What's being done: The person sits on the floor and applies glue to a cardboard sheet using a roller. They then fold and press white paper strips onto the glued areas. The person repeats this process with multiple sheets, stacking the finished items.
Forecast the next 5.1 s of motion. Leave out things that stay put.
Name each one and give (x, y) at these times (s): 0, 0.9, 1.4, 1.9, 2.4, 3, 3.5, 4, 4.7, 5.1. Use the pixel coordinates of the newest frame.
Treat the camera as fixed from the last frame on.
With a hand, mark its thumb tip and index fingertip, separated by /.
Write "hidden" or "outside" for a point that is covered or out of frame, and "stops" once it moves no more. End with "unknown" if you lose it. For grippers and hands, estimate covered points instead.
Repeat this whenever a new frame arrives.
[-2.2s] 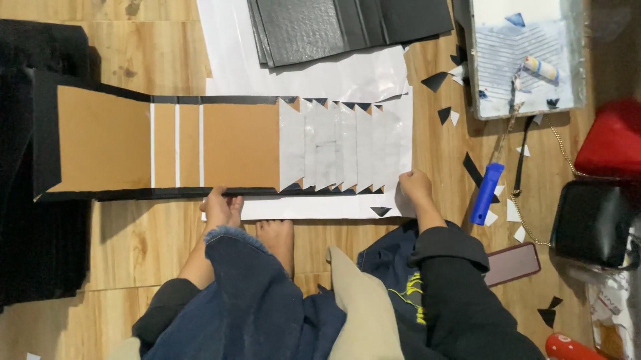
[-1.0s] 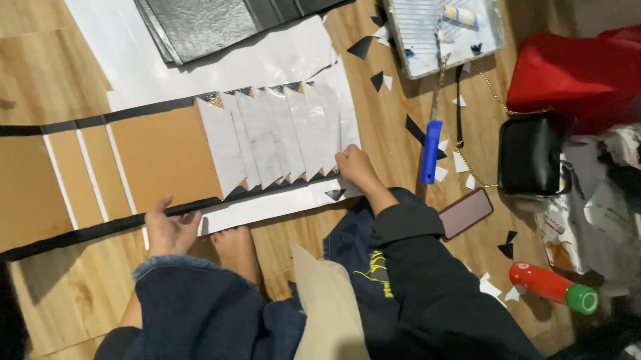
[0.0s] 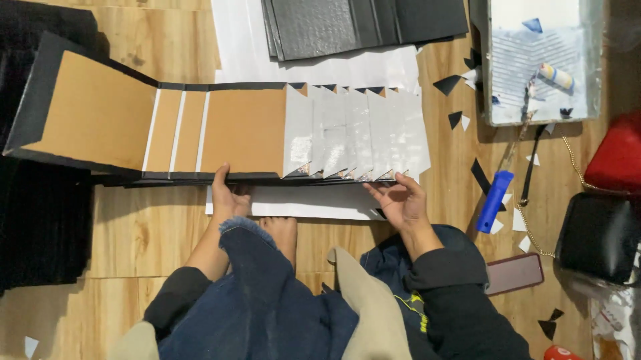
fanned stack of black-edged cardboard covers with white flaps: (228, 132) (273, 74) outside outside stops
single black cover with brown cardboard inside: hidden outside outside outside outside (207, 124) (233, 57) (275, 133) (278, 153) (171, 204)
left hand: (226, 151)/(230, 167) (213, 90)/(208, 85) outside (180, 136)/(172, 115) outside (236, 132)/(243, 128) (104, 86)/(106, 90) (211, 146)/(194, 139) outside (250, 172)/(219, 143)
right hand: (399, 178)/(392, 172) (416, 162)/(428, 127) outside (306, 183)/(308, 171) (321, 186)/(320, 178) (346, 174)/(389, 139) (357, 179)/(359, 164) (374, 170)/(380, 161) (351, 178)/(354, 152) (275, 127)/(291, 96)

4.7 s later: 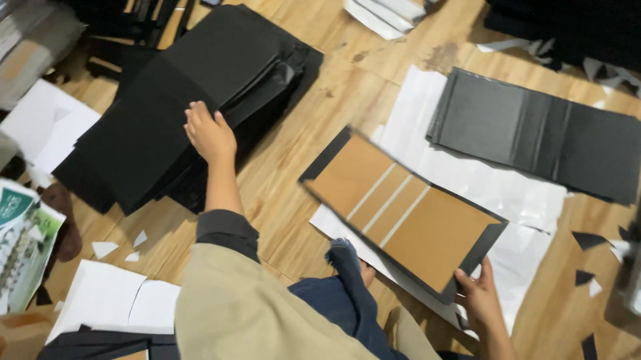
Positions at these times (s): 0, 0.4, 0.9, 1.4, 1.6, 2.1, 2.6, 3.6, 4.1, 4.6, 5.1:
single black cover with brown cardboard inside: (399, 212) (299, 203) (267, 210) (252, 200) (254, 199) (277, 208) (302, 215) (387, 200) (574, 112) (536, 120) (536, 120)
left hand: (215, 115)/(201, 103) (375, 215)/(368, 182) (314, 221)/(296, 189) (276, 193)/(282, 166) (267, 197)/(244, 179) (279, 216)/(248, 185) (298, 210)/(268, 199) (395, 237)/(420, 233) (401, 97)/(464, 81) (217, 116)/(209, 99) (213, 116)/(202, 94)
right hand: (457, 270)/(469, 250) (426, 195)/(446, 178) (435, 259)/(444, 253) (433, 264)/(434, 256) (439, 260)/(438, 253) (424, 261)/(421, 255) (422, 259)/(419, 254) (428, 214)/(435, 212) outside/(620, 173) (471, 263)/(471, 264) (471, 269)/(467, 267)

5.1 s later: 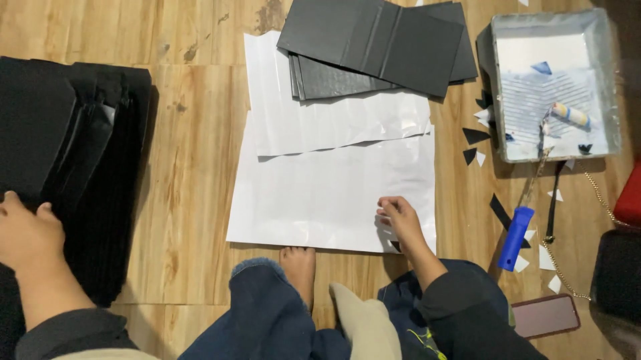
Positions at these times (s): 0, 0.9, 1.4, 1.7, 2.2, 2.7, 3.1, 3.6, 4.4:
stack of black covers with brown cardboard and white stripes: (25, 185) outside (25, 211) (220, 184) (307, 179) (298, 189) (312, 222) (316, 223) (308, 238)
single black cover with an unfolded end flap: hidden hidden hidden (212, 216) (212, 216) (212, 216) (212, 216) (250, 188) (189, 198)
left hand: (46, 201)/(9, 185) outside (42, 207)/(23, 168) (131, 201)/(111, 153) (295, 185)/(313, 158) (330, 191)/(328, 161) (281, 146)/(287, 147) (221, 201)/(202, 199) (191, 116)/(190, 116)
right hand: (384, 203)/(382, 201) (383, 202)/(379, 202) (337, 212)/(347, 189) (308, 204)/(356, 152) (384, 215)/(397, 197) (445, 233)/(430, 184) (406, 214)/(426, 188) (404, 217)/(419, 188) (399, 225)/(406, 201)

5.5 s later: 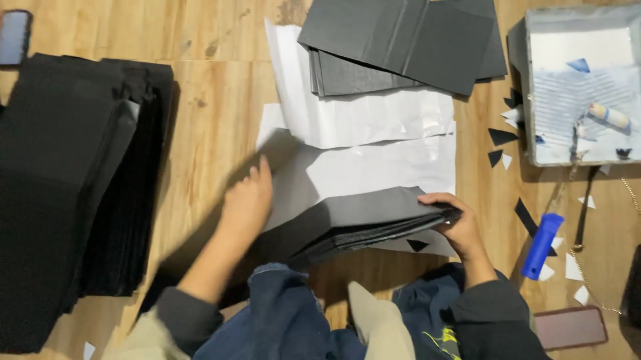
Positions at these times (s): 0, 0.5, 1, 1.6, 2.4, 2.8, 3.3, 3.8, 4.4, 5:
stack of black covers with brown cardboard and white stripes: (325, 230) (341, 227) (321, 221) (323, 205) (323, 183) (324, 178) (342, 182) (332, 179) (328, 181) (328, 182)
single black cover with an unfolded end flap: (235, 215) (326, 217) (350, 212) hidden hidden hidden hidden hidden hidden hidden
left hand: (255, 188)/(262, 160) (362, 214)/(395, 192) (275, 259)/(290, 200) (278, 233)/(294, 193) (272, 140)/(284, 127) (211, 194)/(204, 197) (244, 193)/(236, 191) (245, 194)/(234, 187) (247, 200)/(232, 191) (243, 199)/(229, 190)
right hand: (417, 223)/(425, 200) (416, 218)/(453, 166) (408, 210)/(433, 172) (424, 217)/(429, 196) (398, 194)/(414, 185) (408, 190)/(438, 179) (434, 194)/(459, 177) (408, 202)/(429, 187) (413, 202)/(426, 190) (421, 201)/(434, 191)

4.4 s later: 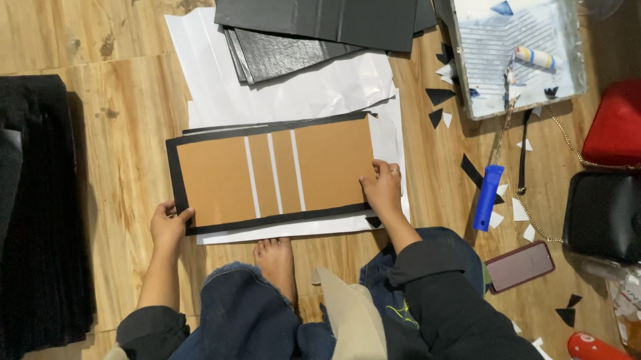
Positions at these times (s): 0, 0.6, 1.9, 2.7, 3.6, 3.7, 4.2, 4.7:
left hand: (193, 210)/(176, 204) (189, 210)/(172, 203) (180, 213)/(160, 204) (185, 226)/(186, 235) (190, 227)/(183, 235) (194, 230)/(169, 246) (270, 219)/(289, 232) (236, 218)/(240, 222)
right hand: (363, 179)/(375, 165) (372, 177)/(383, 165) (369, 173)/(385, 162) (370, 171)/(383, 163) (375, 175)/(397, 167) (379, 175)/(400, 166) (368, 187)/(381, 152) (375, 185)/(388, 160)

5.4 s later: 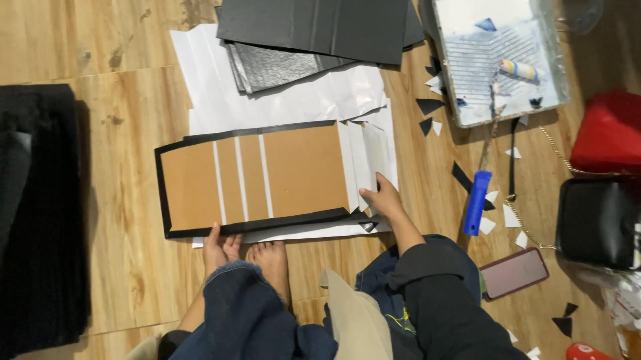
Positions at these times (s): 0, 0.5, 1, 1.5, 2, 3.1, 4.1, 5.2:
stack of black covers with brown cardboard and white stripes: (262, 177) (254, 183) (253, 181) (261, 181) (261, 181) (263, 177) (247, 182) (252, 180)
left hand: (218, 222)/(216, 228) (211, 230)/(196, 229) (210, 228)/(196, 224) (216, 233)/(209, 232) (217, 232)/(211, 233) (252, 218)/(270, 231) (209, 227)/(200, 232) (214, 221)/(210, 226)
right hand: (360, 191)/(369, 176) (366, 186)/(369, 182) (367, 182)/(371, 184) (371, 179)/(375, 179) (377, 180)/(391, 174) (365, 194)/(376, 160) (358, 187)/(366, 184) (367, 185)/(384, 177)

